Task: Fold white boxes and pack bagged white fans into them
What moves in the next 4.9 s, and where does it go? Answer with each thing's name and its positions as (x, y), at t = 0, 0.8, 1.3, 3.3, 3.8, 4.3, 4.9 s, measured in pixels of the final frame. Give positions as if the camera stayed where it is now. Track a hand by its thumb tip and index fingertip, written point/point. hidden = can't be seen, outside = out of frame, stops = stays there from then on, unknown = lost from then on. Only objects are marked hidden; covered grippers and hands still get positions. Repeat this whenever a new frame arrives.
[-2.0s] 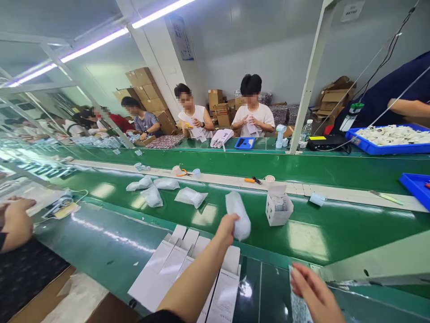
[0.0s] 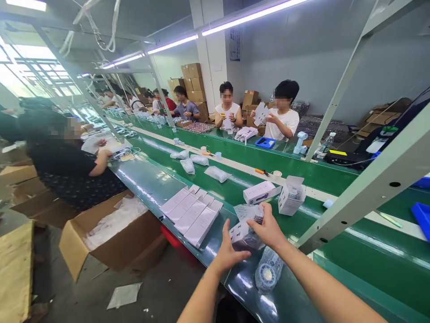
white fan in bubble bag: (249, 218) (230, 234) hidden hidden hidden hidden hidden
white fan in bubble bag: (269, 267) (269, 267) (269, 267) (286, 235) (290, 243) (294, 251) (295, 278)
white fan box: (245, 235) (227, 235) (246, 221) (268, 184) stops
white fan box: (260, 192) (260, 192) (267, 187) (283, 269) (285, 275) (293, 269) (285, 266)
left hand: (247, 252)/(232, 222) (231, 250)/(232, 227) (263, 197)/(261, 187) (279, 224)/(269, 214) (282, 238)/(270, 225) (304, 261)/(297, 246) (290, 290)/(293, 296)
right hand: (248, 220)/(256, 208) (226, 262)/(223, 234) (247, 230)/(244, 214) (285, 275)/(305, 248) (292, 265)/(292, 247) (288, 279)/(294, 252) (287, 293)/(297, 261)

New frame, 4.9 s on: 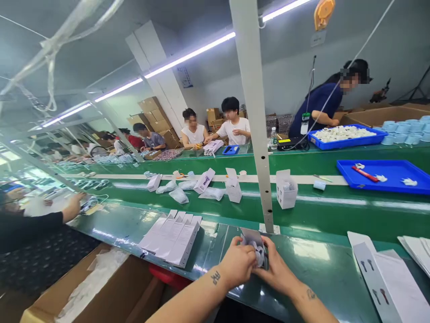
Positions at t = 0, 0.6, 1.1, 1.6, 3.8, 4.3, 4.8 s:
white fan in bubble bag: (257, 254) (229, 205) (217, 183) (219, 182) hidden hidden hidden
white fan in bubble bag: (212, 193) (221, 200) (216, 221) (177, 212) (230, 237) (229, 239) (236, 246)
white fan box: (255, 249) (235, 207) (225, 187) (236, 184) stops
white fan box: (204, 180) (204, 180) (204, 180) (204, 180) hidden (235, 250) (236, 249)
left hand: (255, 265)/(259, 269) (215, 204)/(218, 190) (199, 214)/(205, 207) (165, 202)/(177, 194) (225, 249)/(230, 250) (222, 251)/(217, 255) (225, 254)/(225, 256)

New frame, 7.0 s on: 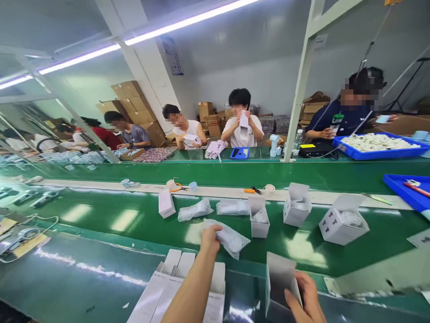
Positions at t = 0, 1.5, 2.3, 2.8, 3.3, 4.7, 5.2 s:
white fan in bubble bag: (227, 237) (298, 297) (291, 294) (279, 257) (271, 232) (276, 208) (276, 208)
white fan in bubble bag: (232, 207) (232, 207) (232, 207) (254, 213) (241, 232) (201, 248) (215, 319)
white fan box: (282, 287) outside (302, 314) (279, 263) (267, 235) (274, 210) (274, 210)
white fan box: hidden hidden hidden hidden (229, 194) (244, 275) (257, 288)
left hand: (221, 221)/(220, 224) (287, 322)/(287, 298) outside/(289, 308) (240, 223)/(241, 214) (233, 244)/(231, 239) (164, 262)/(177, 254) outside/(191, 320)
right hand: (287, 289)/(288, 273) outside/(289, 302) outside/(290, 289) unknown

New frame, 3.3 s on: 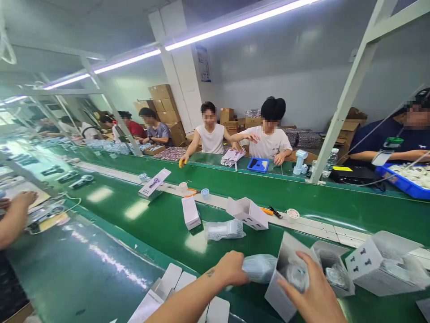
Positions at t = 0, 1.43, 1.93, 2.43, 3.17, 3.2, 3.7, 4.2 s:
white fan in bubble bag: (296, 274) (302, 241) stops
white fan in bubble bag: (259, 267) (230, 294) outside outside outside outside hidden hidden
white fan box: (290, 278) (298, 242) stops
white fan box: (247, 213) outside outside outside outside outside outside hidden
left hand: (245, 278)/(244, 269) (166, 311)/(183, 295) outside outside outside outside unknown
right hand: (282, 264)/(292, 246) outside/(268, 321) outside outside outside outside outside unknown

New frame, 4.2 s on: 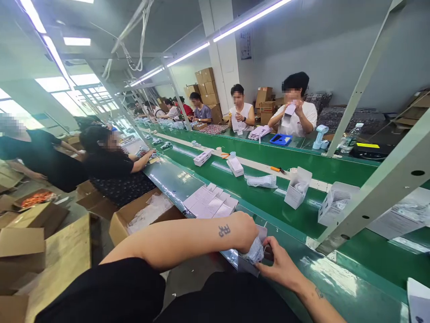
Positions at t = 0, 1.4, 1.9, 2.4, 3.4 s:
white fan in bubble bag: (255, 249) hidden (252, 160) stops
white fan in bubble bag: (261, 181) (261, 176) (198, 149) (203, 144) (246, 203)
white fan box: (254, 257) hidden (250, 161) stops
white fan box: (235, 166) (235, 166) (235, 166) (236, 168) (255, 221)
left hand: (245, 247)/(249, 242) (254, 188)/(254, 184) (189, 150)/(190, 154) (195, 152)/(194, 154) (242, 197)/(240, 195)

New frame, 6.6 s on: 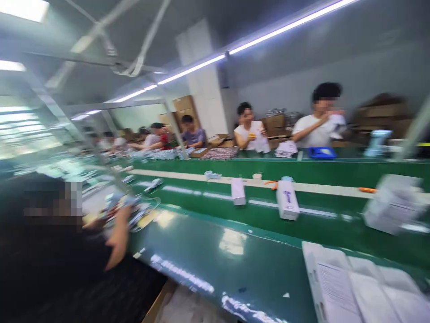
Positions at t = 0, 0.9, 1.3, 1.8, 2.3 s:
empty bubble wrap bag: hidden (327, 247) (263, 283) (257, 258) (270, 248)
bunch of bubble wrap bags: hidden (255, 314) outside (228, 272) (243, 278)

